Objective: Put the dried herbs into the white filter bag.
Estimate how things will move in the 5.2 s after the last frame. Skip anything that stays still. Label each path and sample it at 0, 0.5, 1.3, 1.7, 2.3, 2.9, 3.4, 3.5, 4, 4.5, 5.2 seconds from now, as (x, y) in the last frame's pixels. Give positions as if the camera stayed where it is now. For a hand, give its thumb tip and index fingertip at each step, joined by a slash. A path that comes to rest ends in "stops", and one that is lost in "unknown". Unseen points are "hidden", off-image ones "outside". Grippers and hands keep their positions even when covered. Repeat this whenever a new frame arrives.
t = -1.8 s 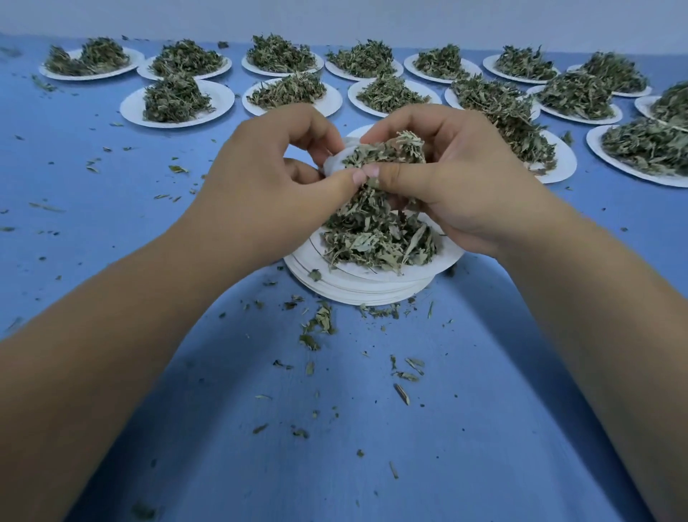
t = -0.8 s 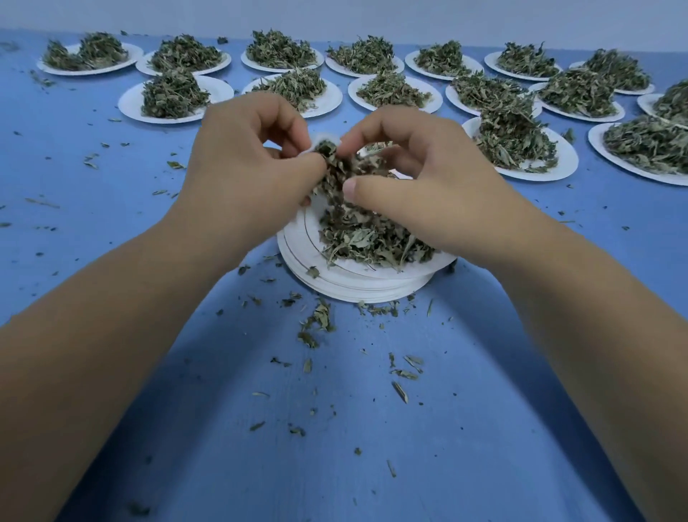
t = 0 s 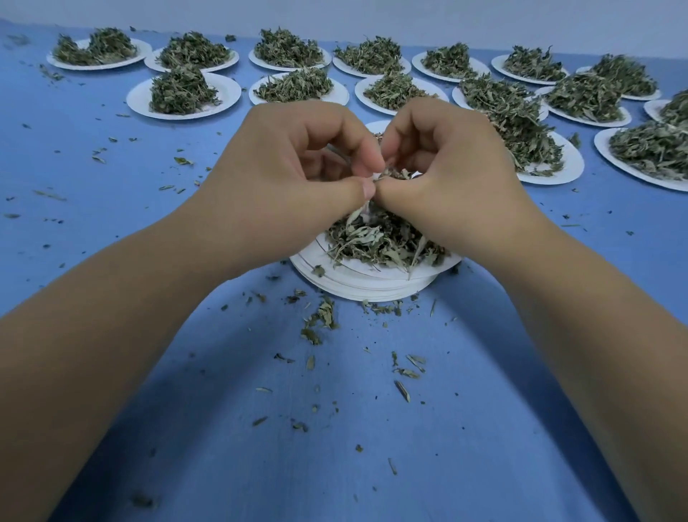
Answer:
white filter bag: (360, 172) (347, 153) (379, 166) (347, 155) (361, 176) (368, 174) (357, 169) (354, 171) (340, 169) (328, 173) (274, 130)
handful of dried herbs: (391, 175) (368, 162) (357, 159) (351, 157) (371, 175) (362, 190) (353, 186) (349, 186) (339, 173) hidden hidden
left hand: (368, 188)/(374, 172) (338, 162)/(341, 148) (365, 180)/(368, 159) (326, 149)/(333, 131) (357, 178)/(364, 141) (356, 190)/(359, 166) (344, 175)/(335, 161) (327, 174)/(328, 165) (315, 151)/(337, 132) (342, 190)/(346, 143) (269, 149)/(251, 147)
right hand: (374, 186)/(384, 161) (351, 178)/(359, 158) (369, 169)/(372, 152) (369, 161)/(370, 139) (356, 182)/(370, 142) (362, 164)/(374, 157) (354, 175)/(357, 156) (358, 172)/(359, 158) (356, 150)/(356, 139) (368, 181)/(350, 150) (423, 146)/(409, 135)

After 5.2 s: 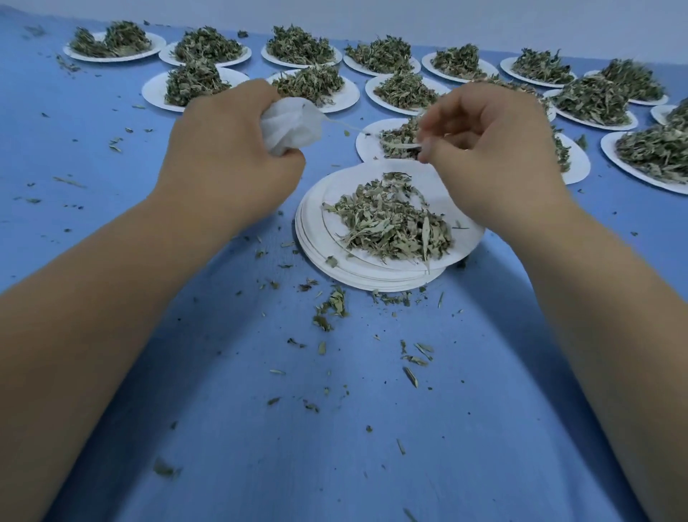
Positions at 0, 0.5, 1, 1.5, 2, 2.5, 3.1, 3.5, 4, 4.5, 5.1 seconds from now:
white filter bag: (291, 124) (291, 125) (284, 114) (310, 141) (325, 147) (335, 156) (342, 172) (344, 176) (351, 184) (349, 186) (340, 176)
pile of dried herbs: (389, 221) (358, 213) (349, 231) (347, 253) (387, 162) (386, 144) (386, 147) (384, 195) (390, 191) (392, 209) (384, 217)
left hand: (285, 141)/(269, 139) (295, 137)/(263, 145) (280, 119)/(258, 125) (302, 155)/(282, 150) (322, 164)/(303, 147) (345, 163)/(324, 149) (348, 180)/(328, 169) (356, 187)/(325, 184) (351, 199)/(333, 181) (348, 199)/(331, 181) (342, 195)/(334, 171)
right hand: (434, 142)/(421, 132) (333, 218)/(334, 183) (327, 253)/(329, 189) (322, 239)/(334, 244) (375, 134)/(383, 187) (364, 127)/(366, 150) (361, 165)/(376, 161) (365, 161)/(382, 184) (373, 177)/(373, 167) (381, 194)/(365, 170) (379, 205)/(345, 180)

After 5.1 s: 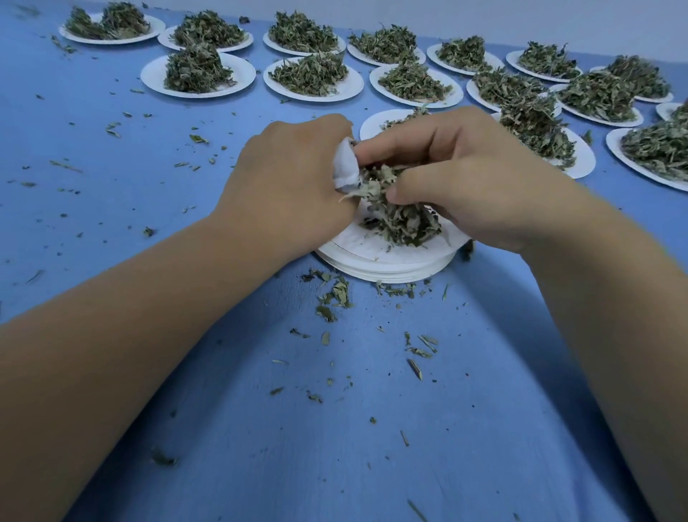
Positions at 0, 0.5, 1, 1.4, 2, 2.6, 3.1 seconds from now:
white filter bag: (345, 165) (350, 168) (343, 166) (346, 171) (350, 178) (353, 177) (342, 172)
pile of dried herbs: (393, 205) (391, 219) (380, 212) (398, 194) (371, 192) (373, 191) (367, 189)
left hand: (347, 184)/(339, 160) (347, 182)/(346, 160) (344, 180)/(341, 160) (348, 183)/(336, 167) (349, 180)/(331, 174) (353, 187)/(338, 177) (339, 180)/(319, 174)
right hand: (385, 195)/(351, 168) (371, 169)/(369, 174) (387, 232)/(378, 201) (391, 185)/(390, 173) (367, 189)/(369, 174) (381, 176)/(377, 166) (363, 168)/(371, 202)

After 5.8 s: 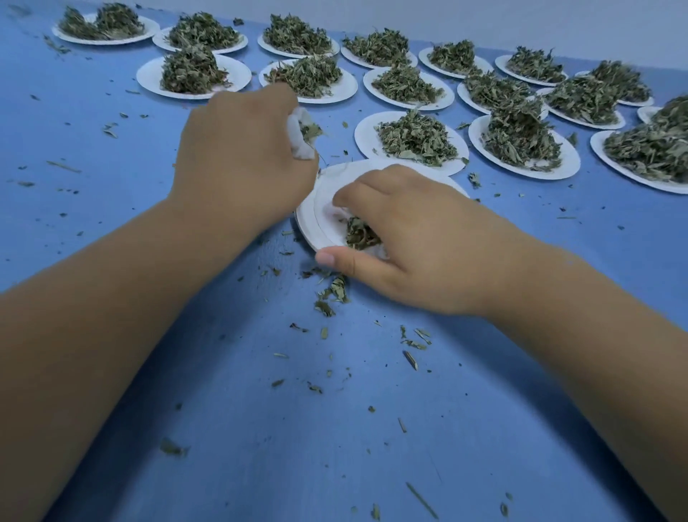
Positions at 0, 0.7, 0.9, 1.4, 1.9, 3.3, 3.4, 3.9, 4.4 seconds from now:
white filter bag: (300, 133) (318, 139) (294, 117) (277, 97) (271, 94) (335, 171) (337, 174) (342, 183) (339, 172)
pile of dried herbs: (362, 232) (336, 100) (328, 55) (279, 62) (296, 64) (344, 149) (346, 151) (360, 160) (350, 147)
left hand: (305, 147)/(291, 137) (323, 145)/(315, 140) (315, 133)/(299, 134) (288, 114)/(270, 117) (302, 108)/(267, 118) (347, 171)/(337, 160) (347, 174)/(341, 160) (372, 175)/(355, 161) (373, 166)/(362, 143)
right hand: (323, 250)/(347, 219) (376, 36)/(407, 102) (275, 31)/(304, 66) (279, 28)/(275, 73) (305, 80)/(277, 60) (348, 165)/(354, 134) (352, 168)/(360, 127) (350, 185)/(329, 144) (349, 172)/(348, 165)

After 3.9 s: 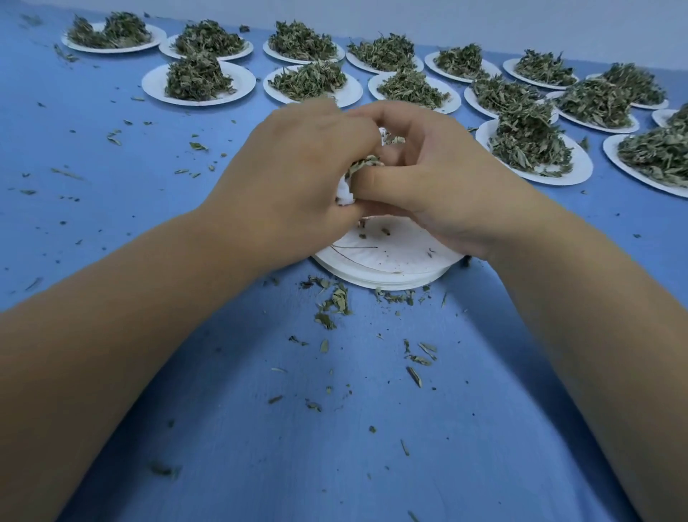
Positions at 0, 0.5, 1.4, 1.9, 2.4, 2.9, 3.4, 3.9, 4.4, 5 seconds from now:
white filter bag: (344, 190) (341, 179) (379, 143) (370, 143) (351, 138) (340, 134) (331, 146) (333, 147) (343, 146) (289, 111)
pile of dried herbs: (363, 167) (353, 154) hidden hidden hidden hidden (336, 150) (340, 168) (339, 148) (294, 110)
left hand: (375, 183)/(358, 168) (377, 173)/(365, 149) (374, 151)/(368, 154) (356, 149)/(345, 146) (331, 150)/(302, 160) (327, 149)/(289, 160) (365, 168)/(341, 101) (345, 153)/(350, 128) (346, 155)/(375, 101) (292, 133)/(281, 130)
right hand: (352, 192)/(331, 151) (351, 179)/(350, 172) (389, 154)/(397, 149) (362, 142)/(391, 136) (357, 137)/(372, 136) (341, 148)/(372, 147) (361, 137)/(378, 138) (360, 148)/(376, 141) (369, 137)/(378, 123) (429, 119)/(428, 108)

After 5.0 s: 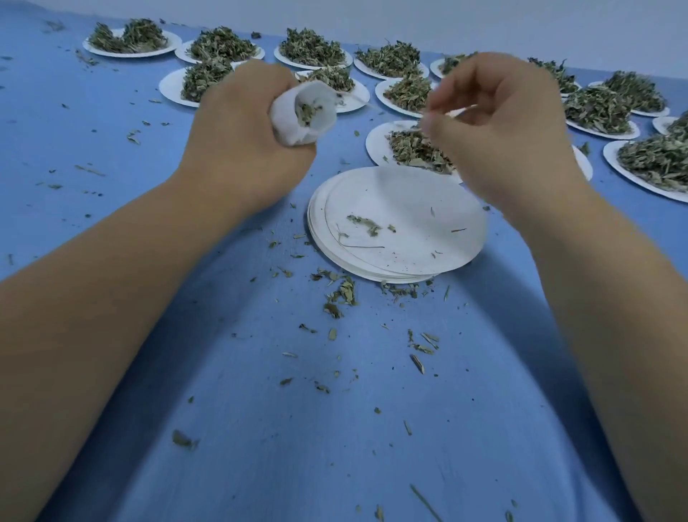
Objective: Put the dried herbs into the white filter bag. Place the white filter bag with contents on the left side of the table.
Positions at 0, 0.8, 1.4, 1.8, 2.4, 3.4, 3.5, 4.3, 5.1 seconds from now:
white filter bag: (302, 113) (360, 179) (339, 160) (326, 137) (322, 138) (325, 148) (323, 148) (310, 132) outside
pinch of dried herb scraps: (341, 296) (341, 296) (341, 296) (341, 296) (339, 286) (339, 148) hidden hidden hidden
left hand: (304, 134)/(294, 131) (353, 181)/(346, 163) (350, 170)/(338, 151) (333, 150)/(322, 136) (314, 156)/(311, 139) (331, 163)/(323, 143) (332, 161)/(321, 152) (319, 136)/(323, 138) outside
right hand: (434, 122)/(433, 111) (380, 269)/(370, 271) (372, 164)/(365, 149) (362, 129)/(326, 113) (317, 304)/(318, 285) (350, 147)/(342, 146) (346, 151)/(325, 146) (340, 122)/(313, 94) outside/(6, 54)

